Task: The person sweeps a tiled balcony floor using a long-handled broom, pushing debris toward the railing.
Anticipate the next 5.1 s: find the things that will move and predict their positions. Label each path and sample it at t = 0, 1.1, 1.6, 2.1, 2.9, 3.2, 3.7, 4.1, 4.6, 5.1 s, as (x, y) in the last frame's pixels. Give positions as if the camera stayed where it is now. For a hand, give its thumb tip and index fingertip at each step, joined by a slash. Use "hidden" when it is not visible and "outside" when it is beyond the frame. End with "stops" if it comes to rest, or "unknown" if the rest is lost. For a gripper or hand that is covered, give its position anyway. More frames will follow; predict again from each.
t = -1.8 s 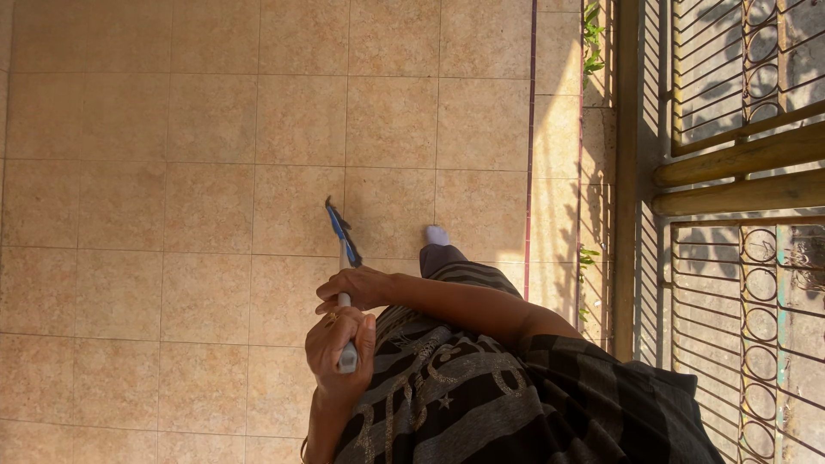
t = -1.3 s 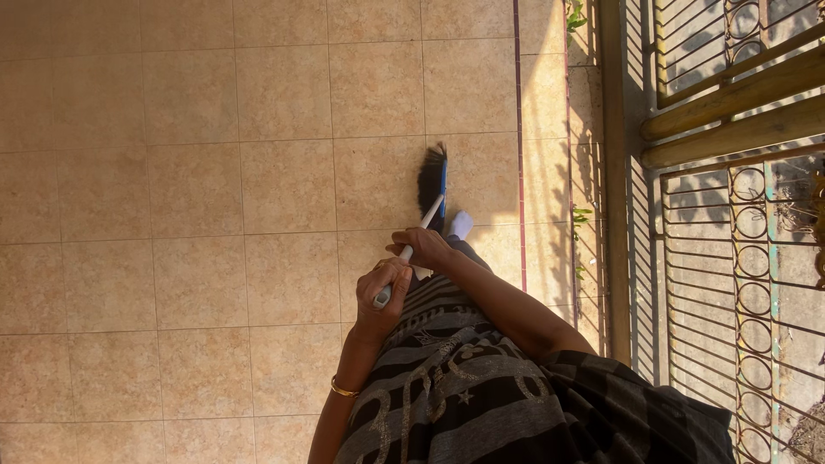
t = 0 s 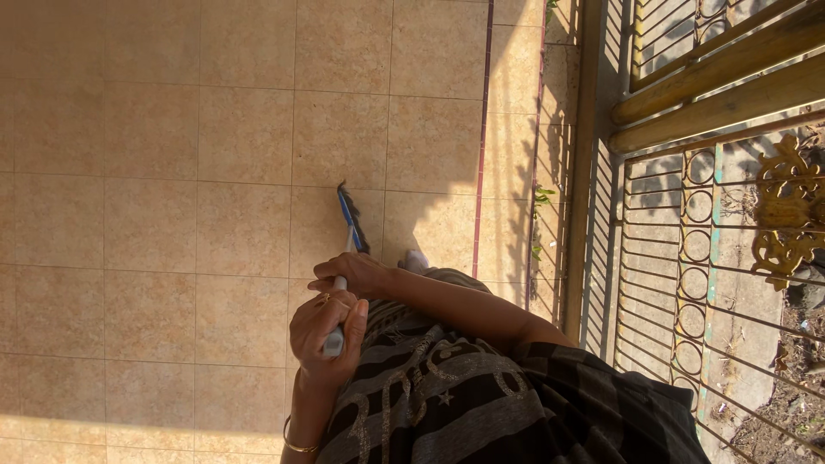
long-handled broom with blue head and black bristles: (351, 240) (312, 295) (474, 214) (424, 176) (427, 55) (462, 53) outside outside outside outside
left hand: (362, 296)/(349, 324) (336, 371)/(321, 394) (397, 261)/(390, 287) (479, 230)/(458, 249) (429, 84)/(417, 112) (445, 62)/(430, 73) outside outside outside outside
right hand: (317, 287)/(345, 279) (294, 328)/(325, 318) (403, 235)/(420, 236) (391, 216)/(419, 213) (364, 132)/(384, 129) (407, 104)/(427, 107) (353, 15)/(378, 18) (411, 0)/outside outside outside

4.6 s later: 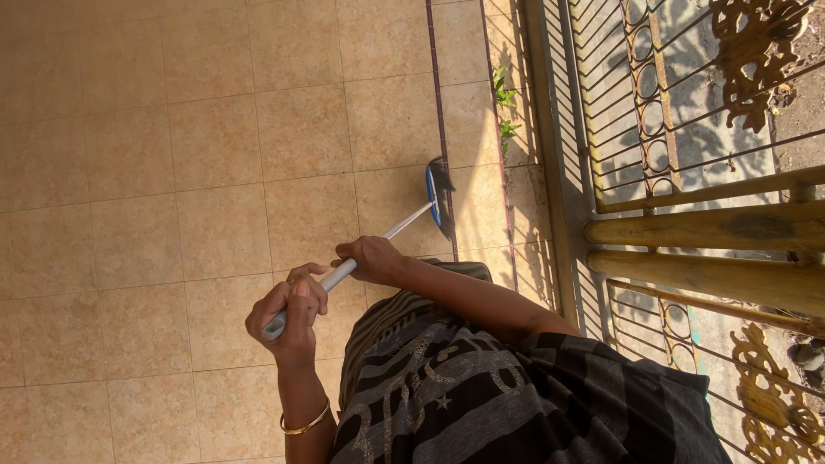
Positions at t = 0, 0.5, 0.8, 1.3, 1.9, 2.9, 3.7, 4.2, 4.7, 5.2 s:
long-handled broom with blue head and black bristles: (404, 224) (337, 187) (394, 146) (235, 101) (337, 66) outside outside outside outside outside
left hand: (299, 281)/(304, 320) (375, 215)/(359, 236) (326, 172)/(325, 183) (200, 117)/(194, 147) (243, 74)/(243, 98) outside outside outside outside outside
right hand: (334, 269)/(353, 264) (331, 230)/(351, 224) (349, 187)/(363, 185) (236, 171)/(250, 162) (301, 119)/(313, 117) (339, 0)/outside outside outside outside outside

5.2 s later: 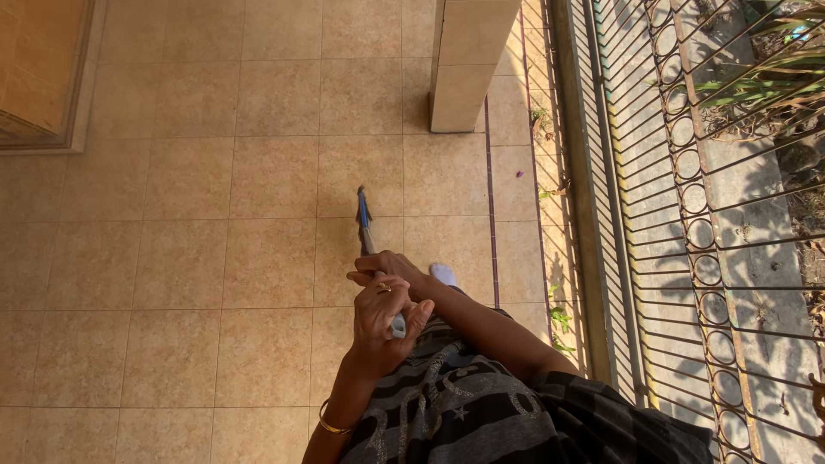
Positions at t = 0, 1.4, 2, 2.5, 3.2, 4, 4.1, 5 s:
long-handled broom with blue head and black bristles: (366, 240) (479, 154) (344, 140) (354, 138) (311, 219) (306, 319) (331, 312) (290, 424)
left hand: (428, 303)/(408, 321) (446, 169)/(446, 179) (393, 168)/(377, 182) (248, 142)/(256, 165) (344, 227)/(330, 233) (336, 365)/(331, 383) (357, 348)/(349, 366) outside
right hand: (355, 283)/(372, 277) (428, 193)/(443, 193) (341, 188)/(362, 185) (312, 183)/(326, 183) (327, 244)/(346, 241) (305, 349)/(326, 342) (328, 345)/(345, 337) (288, 439)/(314, 429)

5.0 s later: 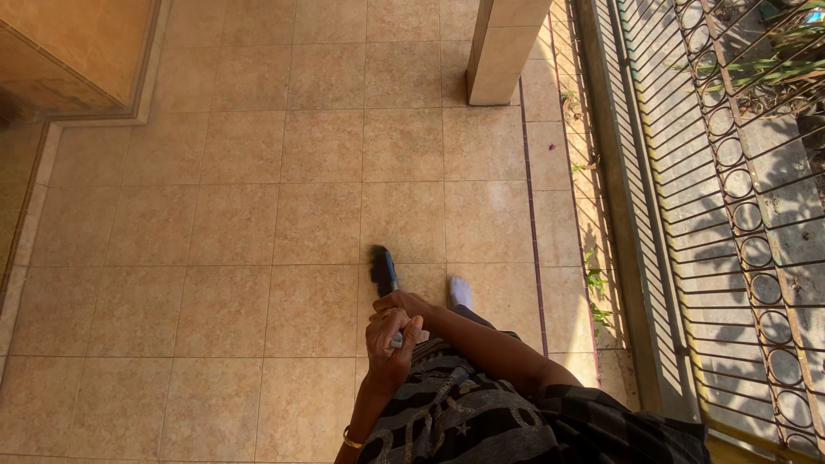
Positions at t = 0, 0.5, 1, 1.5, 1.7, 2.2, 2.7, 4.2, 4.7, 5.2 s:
long-handled broom with blue head and black bristles: (391, 284) (448, 295) (472, 334) (525, 409) (466, 454) (533, 433) outside outside outside outside
left hand: (419, 317)/(405, 336) (389, 346)/(394, 360) (485, 379)/(472, 393) outside outside outside outside outside outside outside
right hand: (375, 320)/(398, 313) (395, 318)/(408, 316) (439, 363)/(441, 350) (452, 428)/(473, 423) outside/(442, 463) (477, 441)/(486, 431) outside outside outside outside

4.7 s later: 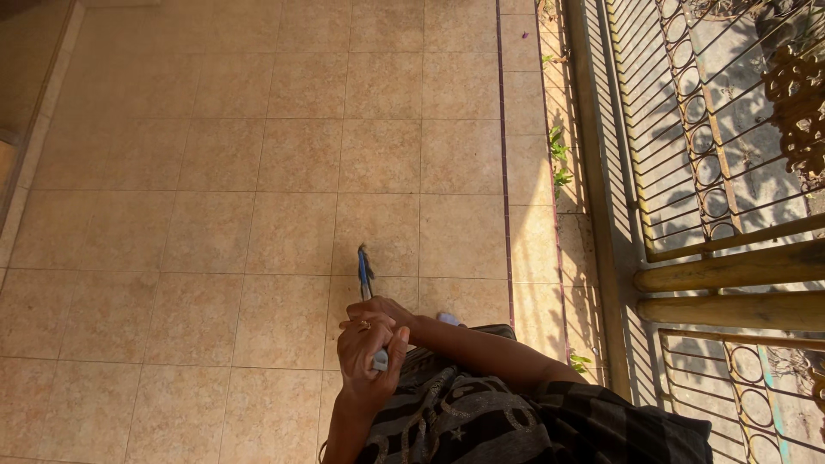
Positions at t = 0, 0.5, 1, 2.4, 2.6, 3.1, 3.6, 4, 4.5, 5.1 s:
long-handled broom with blue head and black bristles: (366, 289) (405, 325) (297, 401) outside outside outside outside outside outside outside
left hand: (403, 328)/(390, 350) (338, 382)/(331, 399) outside outside outside outside outside outside outside outside
right hand: (350, 330)/(370, 324) (362, 342)/(379, 342) (299, 421)/(309, 413) outside outside outside outside outside outside outside

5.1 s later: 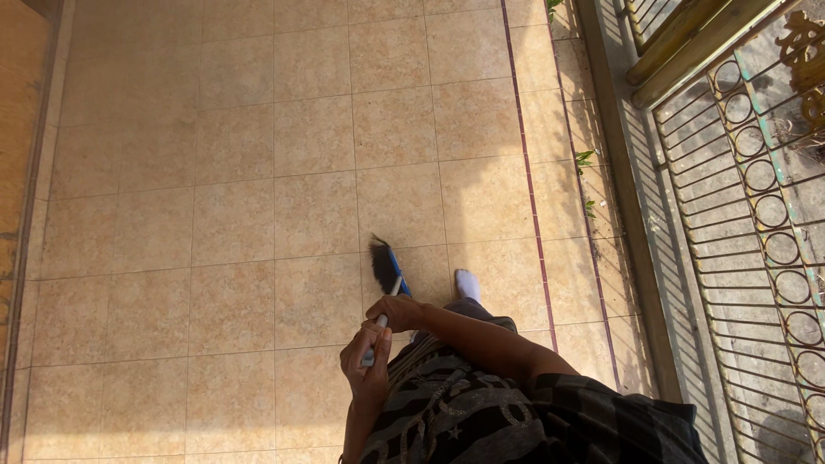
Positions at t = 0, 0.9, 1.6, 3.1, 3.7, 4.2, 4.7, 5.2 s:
long-handled broom with blue head and black bristles: (394, 289) (436, 337) (453, 385) (500, 435) outside (394, 451) outside (357, 332)
left hand: (388, 330)/(383, 352) (447, 384)/(436, 406) outside outside outside outside outside (351, 387)/(353, 401)
right hand: (367, 328)/(390, 322) (416, 373)/(420, 364) (413, 421)/(425, 409) (459, 445)/(465, 441) outside outside/(405, 456) outside (379, 360)/(383, 354)

